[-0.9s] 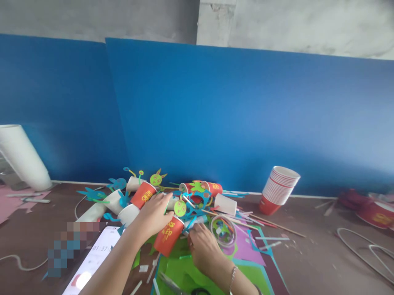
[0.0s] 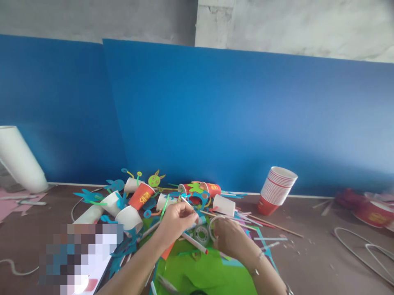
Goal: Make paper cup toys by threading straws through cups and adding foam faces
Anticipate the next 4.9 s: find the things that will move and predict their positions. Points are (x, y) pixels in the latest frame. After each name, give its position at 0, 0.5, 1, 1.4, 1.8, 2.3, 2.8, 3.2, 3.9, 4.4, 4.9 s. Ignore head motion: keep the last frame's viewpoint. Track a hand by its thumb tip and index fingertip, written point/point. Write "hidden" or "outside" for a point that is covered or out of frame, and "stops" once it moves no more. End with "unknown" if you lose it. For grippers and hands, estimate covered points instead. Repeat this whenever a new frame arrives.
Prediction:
white tape roll: (216, 228) (208, 209) (206, 207) (206, 208) (204, 218) (214, 222) hidden hidden hidden hidden hidden
small green foam ear piece: (194, 212) hidden hidden hidden hidden (192, 206) (198, 210) (189, 201) (195, 211) stops
left hand: (197, 214)/(195, 219) (204, 235)/(206, 239) (200, 220)/(201, 223) (195, 214)/(196, 215) (199, 219)/(194, 221) (193, 201)/(186, 197) (198, 209)/(192, 204) (191, 201)/(186, 194) (197, 209)/(193, 200) (200, 212)/(195, 202) (198, 210)/(194, 216)
right hand: (222, 239)/(215, 237) (209, 218)/(210, 220) (206, 214)/(206, 218) (203, 216)/(203, 223) (201, 218)/(203, 227) (215, 226)/(212, 225) (199, 212)/(200, 220) (204, 215)/(204, 222) (198, 217)/(199, 225) (197, 217)/(197, 223) (199, 215)/(197, 216)

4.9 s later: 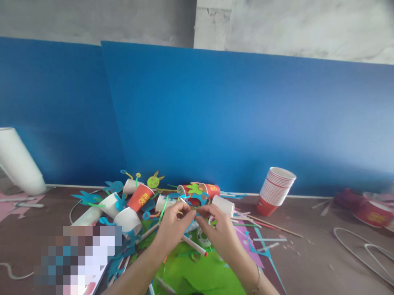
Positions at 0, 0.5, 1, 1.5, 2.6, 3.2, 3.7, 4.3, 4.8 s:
red paper cup toy with green foam face: (160, 233) (160, 233) (160, 233) (160, 233) (160, 233) (168, 242) (150, 238) (200, 247) (201, 248)
small green foam ear piece: (196, 211) (197, 213) (198, 212) (198, 214) (198, 216) (204, 211) (205, 211) (217, 199) (216, 199)
left hand: (196, 211)/(193, 218) (196, 210)/(194, 219) (195, 212)/(193, 222) (195, 213)/(190, 224) (192, 219)/(189, 225) (179, 225)/(170, 212) (167, 225)/(157, 196) (208, 245)/(188, 200) (210, 246)/(190, 203)
right hand: (198, 216)/(196, 217) (198, 214)/(199, 223) (201, 217)/(199, 226) (200, 219)/(199, 228) (210, 232)/(203, 235) (205, 213)/(204, 220) (206, 213)/(205, 214) (218, 197)/(220, 201) (218, 199)/(219, 201)

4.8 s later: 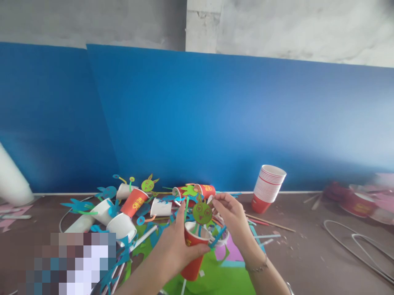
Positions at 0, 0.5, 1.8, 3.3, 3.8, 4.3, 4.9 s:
red paper cup toy with green foam face: (195, 250) (197, 253) (162, 255) (159, 258) stops
black-handled scissors: hidden hidden outside (217, 262) (218, 262) (219, 262) (222, 263)
small green foam ear piece: (210, 200) (211, 202) (171, 195) (187, 204) stops
left hand: (205, 247)/(185, 205) (208, 250)/(185, 204) (164, 238)/(169, 223) (164, 240)/(170, 225) stops
right hand: (211, 199)/(213, 201) (210, 208)/(211, 198) outside (208, 261)/(203, 246) unknown

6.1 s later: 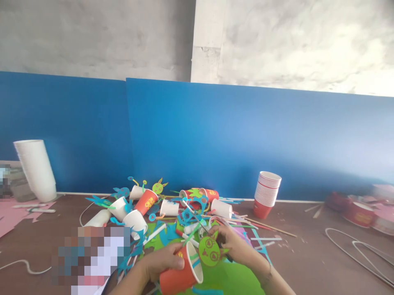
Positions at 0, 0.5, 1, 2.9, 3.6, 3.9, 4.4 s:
red paper cup toy with green foam face: (181, 270) (181, 270) (181, 268) (179, 268) (180, 245) (182, 233) (178, 226)
black-handled scissors: (214, 235) (214, 235) (215, 236) (217, 241) (216, 231) (205, 237) (200, 248)
small green foam ear piece: (223, 252) (223, 250) (222, 245) (220, 246) (202, 204) hidden hidden
left hand: (184, 267)/(201, 252) (183, 265)/(200, 253) (184, 244)/(196, 233) (187, 242)/(195, 231) (179, 225)/(184, 216) (180, 223)/(183, 216) (171, 217)/(178, 216)
right hand: (217, 254)/(210, 244) (218, 252)/(209, 245) (218, 252)/(213, 247) (217, 254)/(210, 250) (206, 233)/(208, 234) (196, 241)/(197, 239) (189, 259)/(195, 250)

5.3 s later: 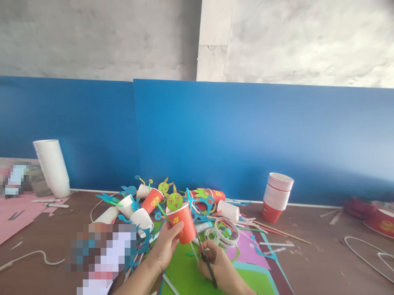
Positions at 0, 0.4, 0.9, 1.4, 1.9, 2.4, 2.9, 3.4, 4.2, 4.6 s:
red paper cup toy with green foam face: (183, 225) (186, 228) (187, 230) (192, 243) (193, 241) (175, 222) (180, 229) (182, 232) (182, 235) (176, 226)
black-handled scissors: (205, 256) (206, 257) (214, 243) (208, 257) (210, 252) (217, 252) (219, 238) (224, 239) (231, 244) (212, 283)
small green foam ear piece: hidden (179, 187) (182, 189) (178, 187) (175, 185) (172, 184) (192, 191) (198, 196) (202, 201) (184, 189)
left hand: (184, 222)/(184, 212) (188, 227)/(188, 216) (189, 228)/(190, 216) (185, 219)/(187, 213) (180, 218)/(189, 210) (174, 212)/(174, 210) (183, 219)/(180, 214) (187, 222)/(184, 218) (185, 224)/(186, 223) (175, 214)/(175, 212)
right hand: (196, 267)/(200, 255) (198, 265)/(201, 254) (201, 244)/(204, 236) (195, 263)/(197, 239) (198, 257)/(198, 237) (206, 255)/(212, 253) (211, 244)/(213, 241) (214, 241)/(216, 244) (225, 250)/(221, 247) outside/(211, 283)

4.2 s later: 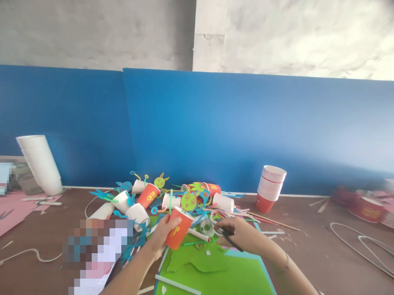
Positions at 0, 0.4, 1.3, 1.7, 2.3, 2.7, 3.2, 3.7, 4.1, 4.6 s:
red paper cup toy with green foam face: (178, 228) (172, 219) (175, 220) (175, 223) (176, 220) (175, 217) (169, 214) (171, 217) (171, 218) (166, 222)
white tape roll: (219, 219) (219, 219) (219, 219) (219, 219) (219, 219) (219, 219) (219, 219) (219, 219) (217, 215) (214, 210)
black-handled scissors: (225, 234) (206, 272) (196, 283) (196, 283) (196, 283) (196, 283) (196, 283) (196, 283) (196, 283) hidden
small green foam ear piece: (198, 194) (180, 183) hidden hidden hidden hidden hidden hidden hidden hidden
white marker with red tip: (198, 234) (198, 234) (198, 234) (198, 234) (198, 234) (198, 234) (198, 234) (198, 234) (198, 234) (196, 249)
left hand: (181, 217)/(182, 216) (171, 208)/(171, 206) (174, 219)/(170, 204) (192, 241)/(200, 227) (192, 236)/(199, 236) (186, 230)/(194, 227) (175, 222)/(180, 215) (177, 224)/(184, 218) (179, 225)/(185, 219) (188, 233)/(194, 231)
right hand: (220, 240)/(216, 238) (210, 294)/(207, 270) (202, 245)/(203, 251) (203, 239)/(199, 246) (216, 223)/(209, 216) (201, 225)/(194, 222) (198, 224)/(193, 219) (194, 224)/(193, 222) (208, 214)/(205, 207) (218, 222)/(214, 224)

